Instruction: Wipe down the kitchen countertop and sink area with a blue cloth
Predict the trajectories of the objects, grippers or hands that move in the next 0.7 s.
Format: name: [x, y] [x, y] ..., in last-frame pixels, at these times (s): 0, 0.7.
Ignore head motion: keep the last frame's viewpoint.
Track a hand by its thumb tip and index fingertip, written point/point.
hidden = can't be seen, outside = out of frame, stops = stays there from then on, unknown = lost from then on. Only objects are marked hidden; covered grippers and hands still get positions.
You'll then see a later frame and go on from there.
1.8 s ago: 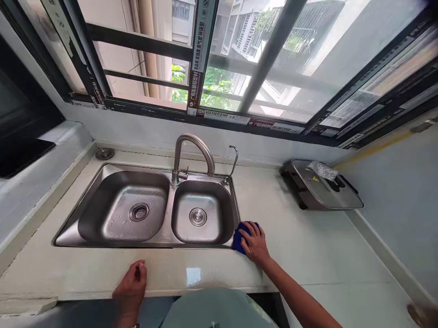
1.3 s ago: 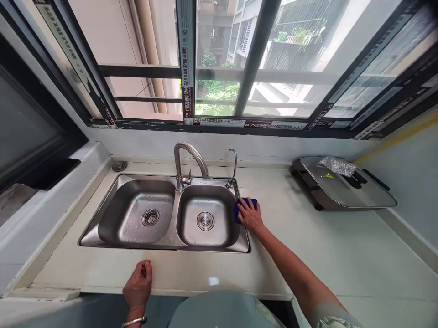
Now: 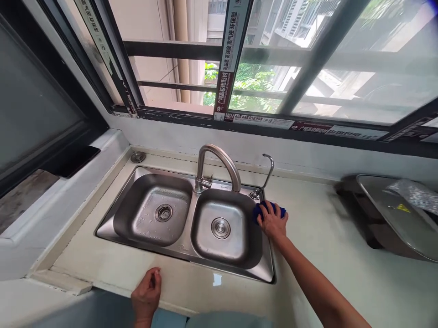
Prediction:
blue cloth: [267, 211] [273, 257]
right hand: [261, 216]/[260, 206] [271, 263]/[267, 250]

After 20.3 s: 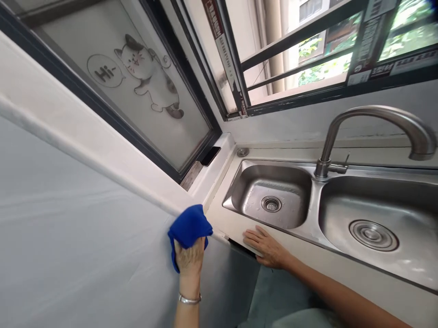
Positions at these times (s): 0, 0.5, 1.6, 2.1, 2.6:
blue cloth: [190, 231] [212, 247] hidden hidden [116, 221]
left hand: [199, 234]/[199, 226] [212, 259]/[216, 250] unknown

